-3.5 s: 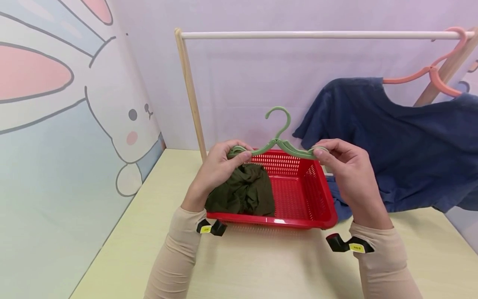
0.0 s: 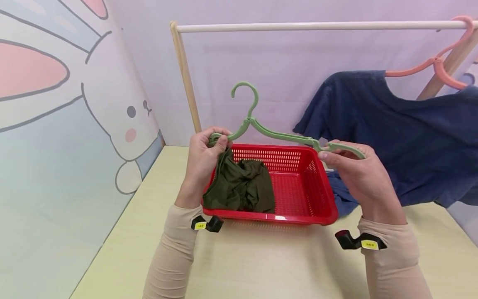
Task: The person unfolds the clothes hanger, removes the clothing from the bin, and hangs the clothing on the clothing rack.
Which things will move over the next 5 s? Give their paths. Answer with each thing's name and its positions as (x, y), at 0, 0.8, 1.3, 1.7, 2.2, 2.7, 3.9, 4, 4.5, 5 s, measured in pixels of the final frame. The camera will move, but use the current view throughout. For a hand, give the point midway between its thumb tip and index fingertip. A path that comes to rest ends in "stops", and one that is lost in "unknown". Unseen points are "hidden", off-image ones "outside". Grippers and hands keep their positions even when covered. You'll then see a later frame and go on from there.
green folding clothes hanger: (249, 120) (256, 129) (262, 132) (265, 132) (266, 135) (266, 134) (269, 131) (270, 131) (277, 128) (287, 122)
left hand: (229, 135) (233, 142) (238, 145) (241, 146) (239, 145) (239, 145) (227, 134) (225, 133) (221, 132) (219, 132)
right hand: (324, 158) (329, 152) (323, 167) (327, 169) (330, 168) (329, 167) (332, 164) (333, 164) (341, 161) (353, 158)

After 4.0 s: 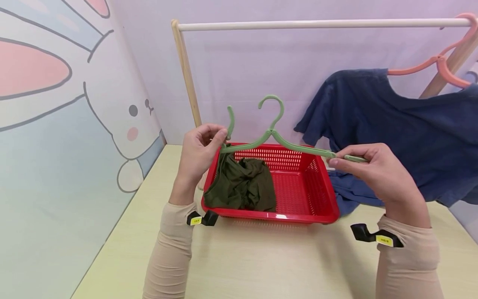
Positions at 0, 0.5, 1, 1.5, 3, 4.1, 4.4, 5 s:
green folding clothes hanger: (271, 130) (279, 127) (289, 121) (301, 108) (303, 108) (292, 123) (291, 126) (308, 144)
left hand: (227, 132) (222, 131) (221, 131) (221, 132) (226, 140) (221, 139) (221, 140) (236, 148)
right hand: (335, 163) (343, 160) (354, 157) (360, 153) (363, 151) (359, 155) (377, 141) (337, 149)

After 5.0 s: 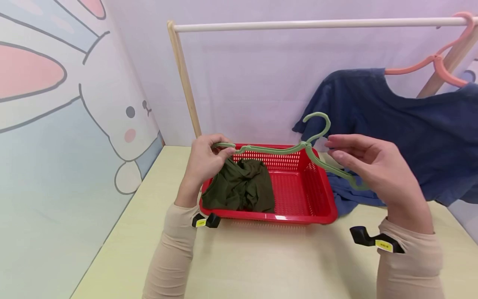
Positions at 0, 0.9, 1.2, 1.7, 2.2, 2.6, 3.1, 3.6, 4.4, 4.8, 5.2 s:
green folding clothes hanger: (306, 145) (313, 152) (313, 153) (321, 153) (342, 145) (346, 142) (345, 142) (342, 142) (338, 144) (340, 143) (341, 141)
dark olive green shirt: (240, 185) (240, 185) (240, 185) (240, 185) (240, 185) (240, 185) (240, 185) (240, 185) (240, 186) (243, 184) (249, 183)
left hand: (234, 150) (242, 155) (244, 155) (242, 145) (232, 140) (228, 152) (215, 175) (213, 187) (219, 179) (232, 167) (247, 170)
right hand: (335, 150) (315, 158) (316, 157) (325, 154) (347, 147) (352, 144) (352, 145) (348, 145) stops

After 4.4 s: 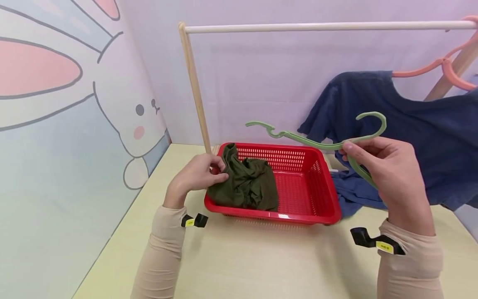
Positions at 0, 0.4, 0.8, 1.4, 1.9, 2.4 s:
green folding clothes hanger: (343, 145) (345, 144) (346, 142) (348, 141) (339, 137) (312, 132)
dark olive green shirt: (244, 184) (247, 182) (254, 181) (254, 185) (252, 184) (250, 184)
left hand: (224, 177) (237, 166) (252, 169) (249, 175) (240, 169) (241, 172)
right hand: (350, 147) (351, 147) (351, 145) (353, 144) (346, 138) (318, 131)

